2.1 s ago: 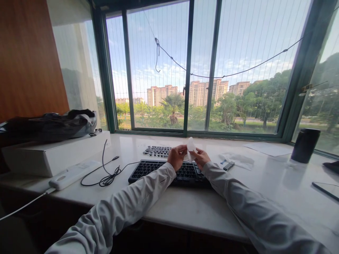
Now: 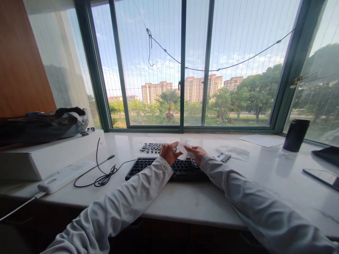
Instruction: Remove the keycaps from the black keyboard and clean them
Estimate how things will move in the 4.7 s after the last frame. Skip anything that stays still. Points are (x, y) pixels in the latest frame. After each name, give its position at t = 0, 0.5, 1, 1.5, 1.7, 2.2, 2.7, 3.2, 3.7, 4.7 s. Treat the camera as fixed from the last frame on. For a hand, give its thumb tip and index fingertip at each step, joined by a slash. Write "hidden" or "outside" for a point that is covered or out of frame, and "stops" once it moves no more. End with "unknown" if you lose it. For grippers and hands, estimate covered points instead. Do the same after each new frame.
white cleaning wipe: (183, 148) (183, 146) (191, 147) (187, 149) stops
small black keycap: (176, 148) (174, 148) (182, 145) (183, 147) (184, 148) (182, 149) (184, 148) (183, 147) (179, 148) (182, 147)

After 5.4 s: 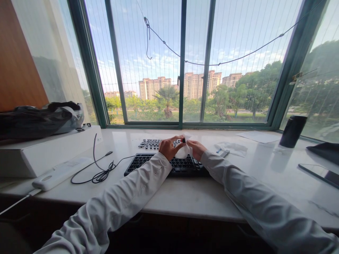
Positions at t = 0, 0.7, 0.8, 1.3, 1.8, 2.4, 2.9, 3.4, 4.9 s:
white cleaning wipe: (185, 147) (203, 135) (208, 135) (206, 144) stops
small black keycap: (183, 140) (182, 141) (182, 141) (182, 143) (177, 156) (172, 167) (172, 168) (172, 168) hidden
left hand: (186, 144)/(184, 138) (183, 144)/(183, 138) (184, 145)/(183, 139) (186, 145)/(181, 141) (177, 157)/(177, 156) (172, 168)/(170, 167) (172, 169)/(170, 168) (172, 171)/(171, 169) (157, 143)/(157, 140)
right hand: (186, 141)/(182, 144) (202, 138)/(204, 133) (209, 138)/(213, 135) (181, 146)/(181, 143) (177, 158)/(178, 158) (173, 168)/(173, 167) (174, 169)/(173, 167) (174, 170)/(174, 169) (170, 150)/(171, 148)

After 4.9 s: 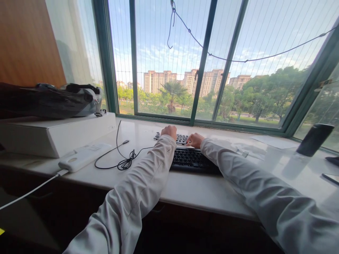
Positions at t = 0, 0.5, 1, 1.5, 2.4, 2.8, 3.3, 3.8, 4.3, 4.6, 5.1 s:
white cleaning wipe: (221, 143) (221, 143) (221, 143) (231, 143) (206, 140) (205, 142) (207, 144) (211, 140) stops
long black spacebar keycap: hidden (195, 131) (192, 134) (196, 134) (198, 134) (198, 134) (202, 136) (204, 141) (205, 143) (207, 145) (203, 142)
left hand: (175, 137)/(175, 134) (196, 132)/(189, 131) (196, 131)/(195, 131) (197, 132)/(198, 131) (201, 131)/(202, 137) (202, 130)/(202, 137) (206, 133)/(205, 140) unknown
right hand: (187, 145)/(187, 143) (198, 138)/(198, 138) (221, 140)/(225, 137) (226, 142)/(226, 142) (204, 143)/(202, 130) (204, 143)/(200, 130) (205, 143)/(201, 128) (206, 139)/(198, 136) (205, 134)/(201, 139) (204, 135)/(201, 138) (211, 130)/(202, 133)

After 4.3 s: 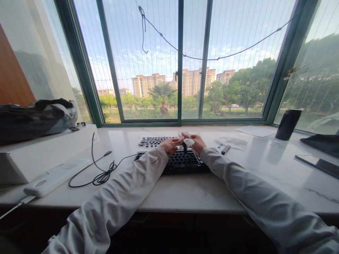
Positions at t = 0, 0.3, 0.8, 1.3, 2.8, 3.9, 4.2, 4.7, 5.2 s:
white cleaning wipe: (188, 140) (189, 139) (187, 139) (189, 139) (184, 144) (208, 136) stops
long black spacebar keycap: (184, 143) (186, 145) (183, 143) (183, 144) (180, 138) (174, 135) (175, 135) stops
left hand: (185, 138)/(187, 143) (187, 141)/(187, 145) (186, 138)/(188, 140) (187, 138)/(191, 142) (182, 137)/(178, 136) (176, 131)/(172, 130) (176, 131)/(172, 133) (178, 133)/(176, 136) (178, 137)/(175, 134)
right hand: (183, 135)/(181, 139) (183, 136)/(181, 139) (188, 130)/(182, 133) (187, 132)/(185, 137) (182, 137)/(181, 136) (204, 136)/(205, 134) (189, 135)/(190, 128) (183, 142)/(180, 133) (184, 137)/(184, 134)

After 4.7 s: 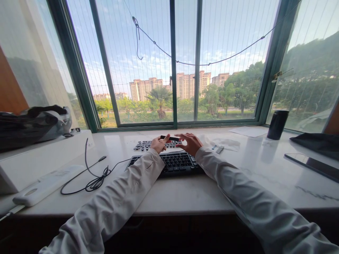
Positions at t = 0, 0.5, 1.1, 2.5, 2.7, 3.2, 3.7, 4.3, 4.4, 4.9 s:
long black spacebar keycap: (170, 138) (171, 139) (156, 168) (158, 171) stops
left hand: (172, 136)/(170, 139) (171, 140)/(169, 137) (149, 167)/(150, 162) (151, 173)/(152, 170) (151, 173)/(153, 169) (150, 173)/(152, 169) (150, 174)/(152, 170) (150, 173)/(154, 171) (150, 172)/(154, 174) (151, 172)/(153, 174)
right hand: (177, 145)/(174, 136) (178, 140)/(178, 136) (163, 166)/(164, 165) (164, 171)/(165, 168) (164, 172)/(165, 169) (164, 170)/(165, 170) (165, 171)/(166, 171) (166, 170)/(167, 172) (166, 170)/(167, 172) (167, 170)/(171, 173)

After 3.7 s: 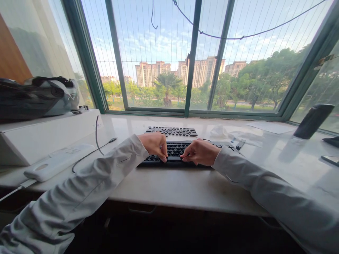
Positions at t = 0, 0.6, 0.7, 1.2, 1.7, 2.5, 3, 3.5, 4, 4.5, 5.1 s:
left hand: (166, 162)/(168, 158) (167, 161)/(171, 160) (167, 160)/(171, 162) (169, 161)/(170, 163) (167, 160)/(172, 162) (163, 160)/(174, 160) stops
right hand: (183, 161)/(183, 160) (185, 160)/(184, 162) (185, 160)/(184, 162) (185, 160)/(189, 163) (181, 162)/(179, 159) (185, 159)/(183, 163) (182, 159)/(177, 157) (183, 160)/(179, 158) (185, 161)/(183, 163) (186, 161)/(180, 161) (181, 160)/(176, 160)

